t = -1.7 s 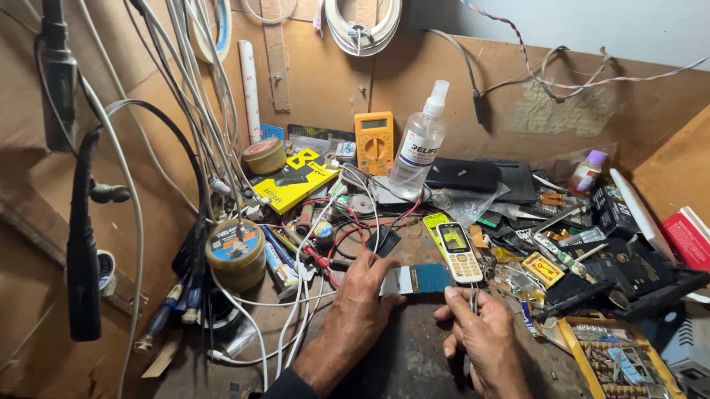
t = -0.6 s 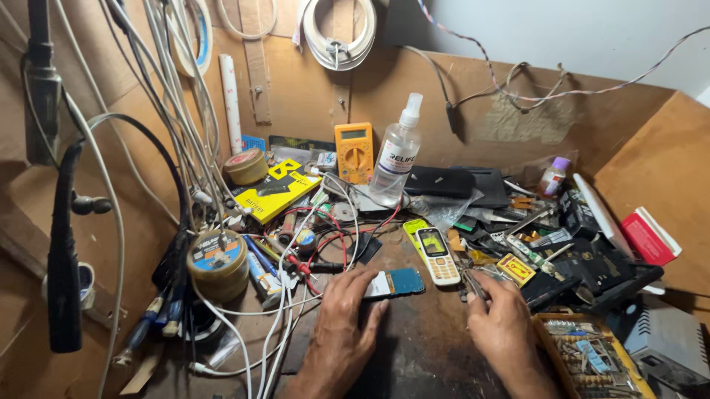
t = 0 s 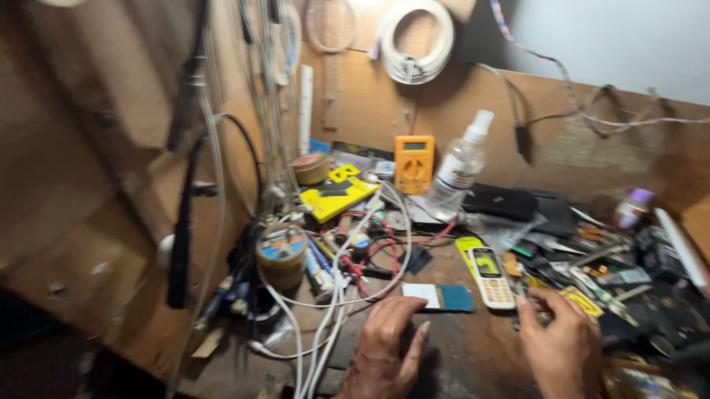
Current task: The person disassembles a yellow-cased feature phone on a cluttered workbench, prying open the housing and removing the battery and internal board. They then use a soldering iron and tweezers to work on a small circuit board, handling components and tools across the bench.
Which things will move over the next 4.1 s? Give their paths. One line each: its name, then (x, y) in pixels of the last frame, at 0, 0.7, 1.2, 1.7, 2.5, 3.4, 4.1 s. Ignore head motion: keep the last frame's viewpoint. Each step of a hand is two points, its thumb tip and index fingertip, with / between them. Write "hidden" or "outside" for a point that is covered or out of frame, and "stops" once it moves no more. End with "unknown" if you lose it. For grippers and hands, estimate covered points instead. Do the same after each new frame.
metal tweezers: (530, 301) (530, 320) stops
small flux jar: (359, 246) (359, 246) (370, 246) (383, 245) (403, 305) (397, 310) (397, 317)
blue and yellow jar lid: (359, 239) (359, 239) (373, 239) (390, 239) (411, 305) (407, 308) (410, 318)
left hand: (423, 329)/(418, 301) (344, 281)/(346, 261) (363, 271)/(373, 244) (405, 254)/(384, 230) (392, 312)/(393, 263) (383, 322)/(382, 268) (384, 327)/(381, 277)
right hand: (518, 299)/(532, 290) (444, 297)/(451, 290) (465, 324)/(470, 315) (459, 332)/(465, 323) (405, 316)/(410, 296) (398, 323)/(400, 299) (400, 329)/(390, 299)

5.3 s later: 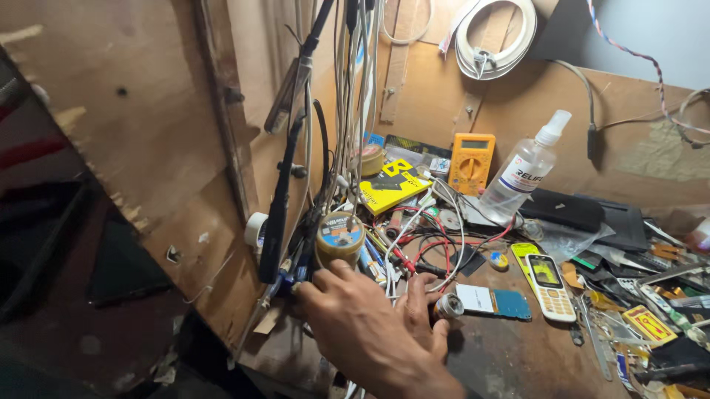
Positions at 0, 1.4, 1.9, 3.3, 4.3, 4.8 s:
blue-handled screwdriver: (295, 279) (526, 328) (537, 362) (510, 357) (516, 360) (529, 358)
left hand: (445, 327)/(433, 282) (444, 324)/(440, 291) (441, 328)/(440, 293) (445, 321)/(450, 296) (441, 325)/(451, 293) (442, 327)/(445, 292)
right hand: (315, 314)/(310, 304) (564, 356)/(555, 337) (572, 391)/(549, 370) (501, 364)/(503, 333) (509, 363)/(508, 354) (539, 366)/(527, 357)

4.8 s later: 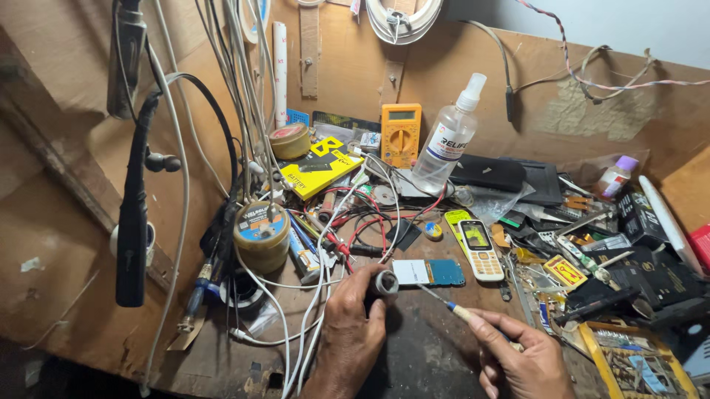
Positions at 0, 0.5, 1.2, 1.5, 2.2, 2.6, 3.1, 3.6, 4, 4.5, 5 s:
small flux jar: (384, 284) (407, 250) (434, 230) stops
blue-handled screwdriver: (466, 316) (487, 314) (492, 333) (478, 312) (462, 308) (461, 322) (459, 321) (458, 323) (458, 323) (461, 326) (469, 328)
left hand: (382, 302)/(382, 267) (409, 266)/(404, 245) (411, 241)/(411, 211) (419, 285)/(418, 241) (427, 284)/(406, 231) (422, 286)/(405, 234) (424, 284)/(409, 240) (425, 283)/(411, 245) (423, 284)/(411, 247) stops
right hand: (475, 322)/(465, 315) (486, 316)/(486, 312) (484, 329)/(484, 322) (469, 308)/(473, 299) (455, 311)/(460, 292) (456, 331)/(459, 305) (456, 331)/(458, 308) (453, 332)/(455, 307) (454, 329)/(458, 306) (457, 333)/(460, 309) (467, 331)/(472, 307)

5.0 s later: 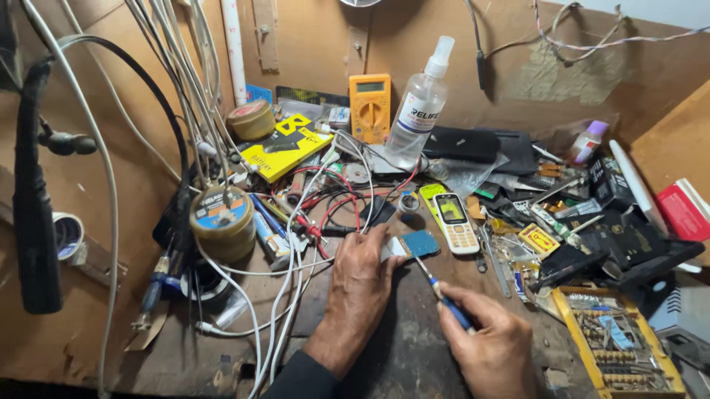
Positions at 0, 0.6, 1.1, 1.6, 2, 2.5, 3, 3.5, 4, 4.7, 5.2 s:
blue-handled screwdriver: (446, 300) (436, 298) (439, 289) (433, 285) (444, 302) (440, 291) (523, 276) (521, 253) (523, 262) stops
right hand: (444, 303)/(448, 280) (431, 300)/(436, 279) (432, 294)/(438, 273) (426, 287)/(429, 267) (440, 307)/(444, 286) (432, 295)/(437, 277) (519, 283)/(533, 285) (513, 255)/(525, 266) (535, 268)/(547, 276) outside (678, 352)/(697, 333)

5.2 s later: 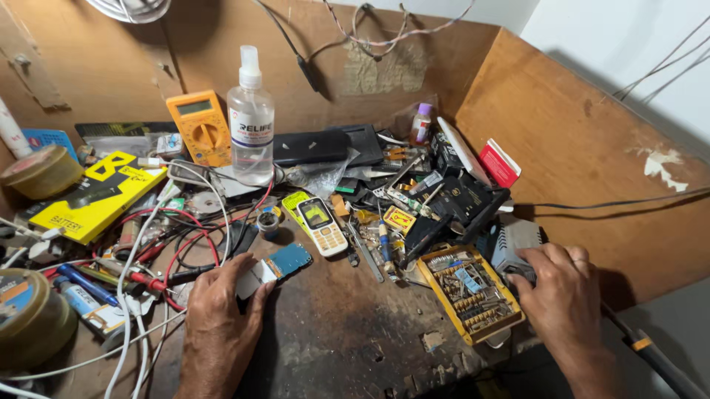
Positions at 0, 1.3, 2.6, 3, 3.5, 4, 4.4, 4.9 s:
right hand: (514, 276)/(521, 256) (520, 287)/(544, 283) (554, 286)/(556, 283) (530, 280)/(542, 285) (548, 296)/(560, 286) (535, 283)/(551, 288) (571, 279)/(580, 286) (544, 291)/(533, 274)

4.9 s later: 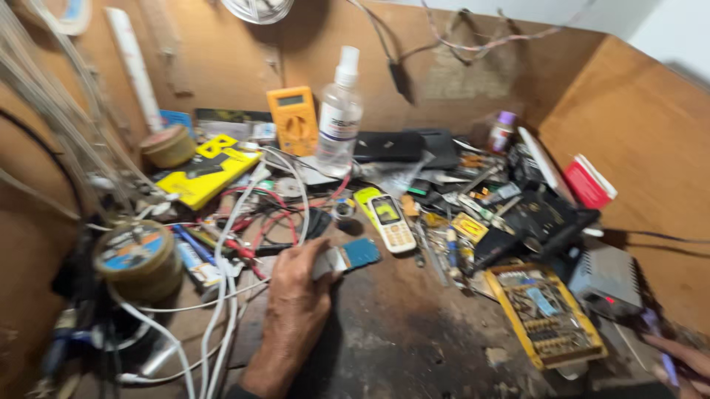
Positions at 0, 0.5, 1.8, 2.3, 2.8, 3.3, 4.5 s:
purple-handled soldering iron: (661, 346) hidden (432, 292) stops
right hand: (629, 332)/(617, 311) (593, 308)/(586, 296) (409, 287)/(406, 277) (408, 292)/(405, 281) (409, 290)/(406, 280) (408, 292)/(405, 280) (406, 290)/(400, 276)

